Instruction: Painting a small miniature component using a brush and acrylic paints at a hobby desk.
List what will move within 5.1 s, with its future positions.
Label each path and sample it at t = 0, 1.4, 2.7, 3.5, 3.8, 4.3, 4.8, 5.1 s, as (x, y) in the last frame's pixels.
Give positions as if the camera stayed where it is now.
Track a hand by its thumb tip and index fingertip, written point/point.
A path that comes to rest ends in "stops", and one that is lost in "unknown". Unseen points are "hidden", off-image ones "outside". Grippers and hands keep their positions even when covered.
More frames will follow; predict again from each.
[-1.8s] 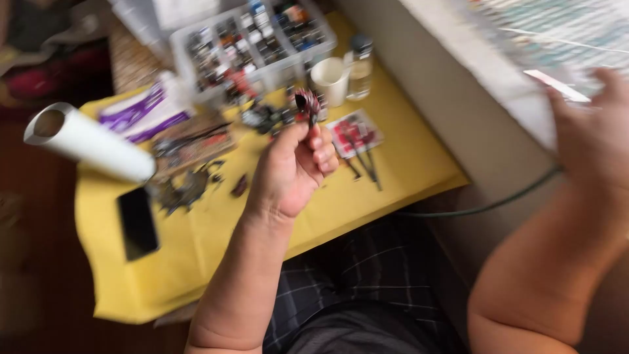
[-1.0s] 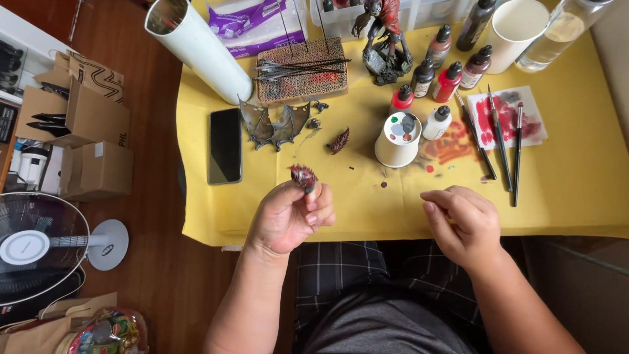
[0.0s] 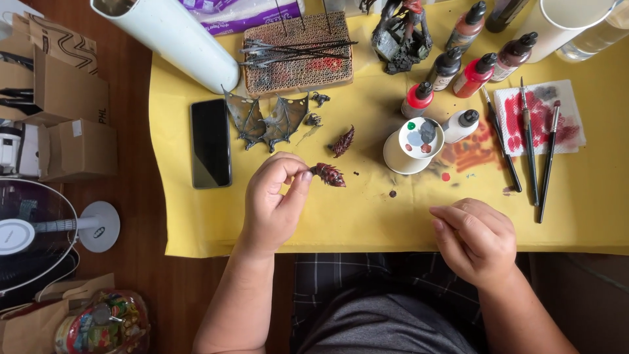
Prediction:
dark red spiky miniature part with grey peg: (328, 175) (333, 176) (333, 170) (329, 188) (329, 184) (329, 186) (327, 187) (324, 178)
left hand: (304, 171)/(306, 180) (312, 182)/(312, 185) (310, 172)/(314, 186) (312, 186)/(311, 184) (313, 183)/(311, 179) (313, 182)/(310, 179) (311, 181)/(308, 179) (306, 173)/(304, 171)
right hand: (439, 218)/(436, 210) (436, 213)/(429, 208) (437, 213)/(434, 210) (435, 213)/(431, 208) (434, 212)/(431, 207) (430, 211)/(426, 207) stops

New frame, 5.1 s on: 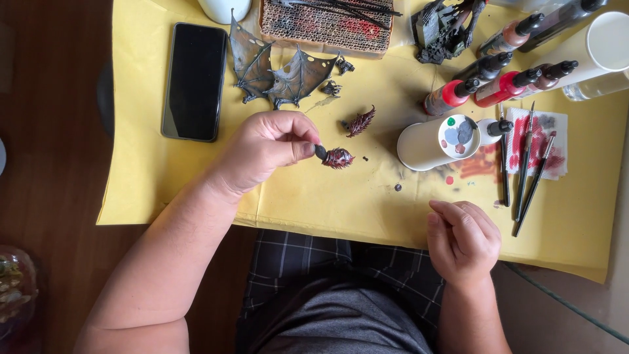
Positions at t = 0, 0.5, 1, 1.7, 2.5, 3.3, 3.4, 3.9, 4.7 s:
dark red spiky miniature part with grey peg: (337, 157) (344, 170) (338, 171) (336, 167) (338, 161) (350, 159) (345, 154) (351, 159) (347, 164)
left hand: (317, 147)/(316, 145) (327, 158)/(327, 156) (321, 158)/(328, 157) (315, 155)/(326, 151) (321, 160)/(322, 161) (329, 148)/(330, 158) (327, 144)/(326, 152) (333, 142)/(322, 154) (331, 144)/(330, 152)

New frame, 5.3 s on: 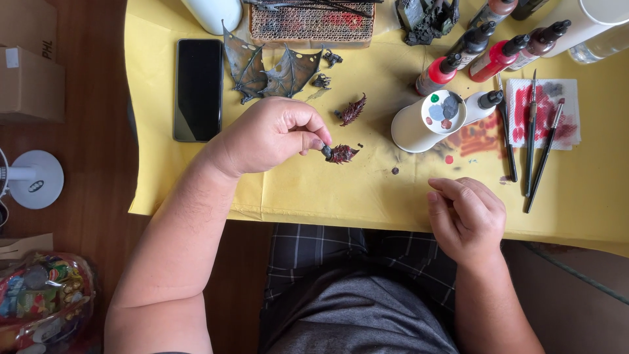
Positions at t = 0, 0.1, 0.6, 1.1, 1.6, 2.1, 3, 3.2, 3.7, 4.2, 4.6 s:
dark red spiky miniature part with grey peg: (340, 154) (339, 155) (331, 157) (338, 150) (340, 155) (352, 150) (353, 159) (349, 160) (343, 165) (340, 164) (337, 144)
left hand: (322, 142)/(322, 146) (321, 143)/(322, 147) (324, 143)/(322, 147) (318, 138)/(321, 141) (324, 138)/(328, 141) (341, 124)/(346, 127) (331, 144)/(330, 157) (327, 142)/(328, 154) (321, 143)/(316, 159) (320, 143)/(313, 161) (318, 124)/(320, 133)

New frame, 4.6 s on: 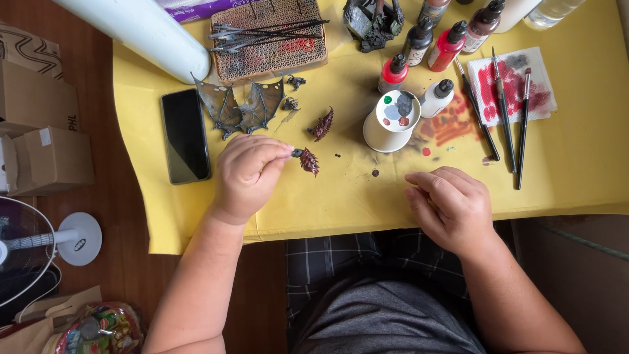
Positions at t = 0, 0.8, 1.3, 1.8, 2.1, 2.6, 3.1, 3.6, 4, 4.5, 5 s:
dark red spiky miniature part with grey peg: (309, 161) (310, 163) (308, 164) (307, 163) (308, 162) (311, 157) (350, 24) (363, 6) (362, 2) (362, 4) (338, 93)
left hand: (286, 147)/(289, 154) (285, 150)/(288, 150) (295, 152)/(294, 151) (293, 151)/(292, 156) (292, 152)/(286, 164) (294, 140)/(290, 153) outside outside outside outside (321, 67)/(325, 69)

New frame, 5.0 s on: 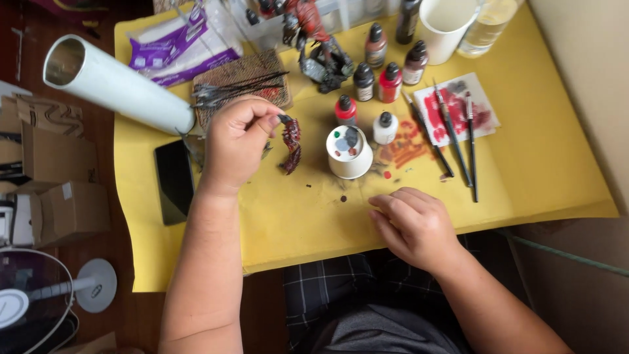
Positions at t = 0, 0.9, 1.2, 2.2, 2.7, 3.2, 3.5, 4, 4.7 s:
dark red spiky miniature part with grey peg: (291, 133) (277, 153) (291, 161) (289, 160) (290, 160) (272, 139) (279, 144) (286, 190) (288, 194)
left hand: (276, 112)/(279, 113) (264, 135)/(264, 135) (269, 136)/(270, 141) (267, 134)/(270, 139) (266, 135)/(270, 140) (243, 126)/(247, 130) (252, 133)/(253, 135) (263, 183)/(266, 185) (275, 169)/(280, 164)

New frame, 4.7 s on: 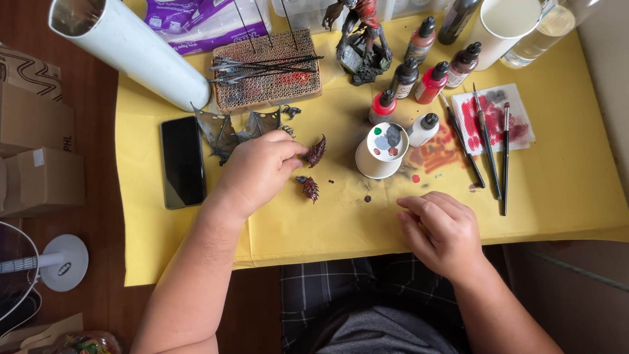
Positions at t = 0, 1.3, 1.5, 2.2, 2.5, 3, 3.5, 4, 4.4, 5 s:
dark red spiky miniature part with curved tip: (316, 152) (298, 135) (302, 136) (307, 124) (306, 134) (308, 131) stops
left hand: (297, 160)/(303, 155) (278, 142)/(285, 144) (281, 138)/(286, 145) (290, 119)/(282, 124) (288, 123)/(283, 135) (285, 126)/(280, 139) (287, 126)/(278, 141) (287, 124)/(273, 140) stops

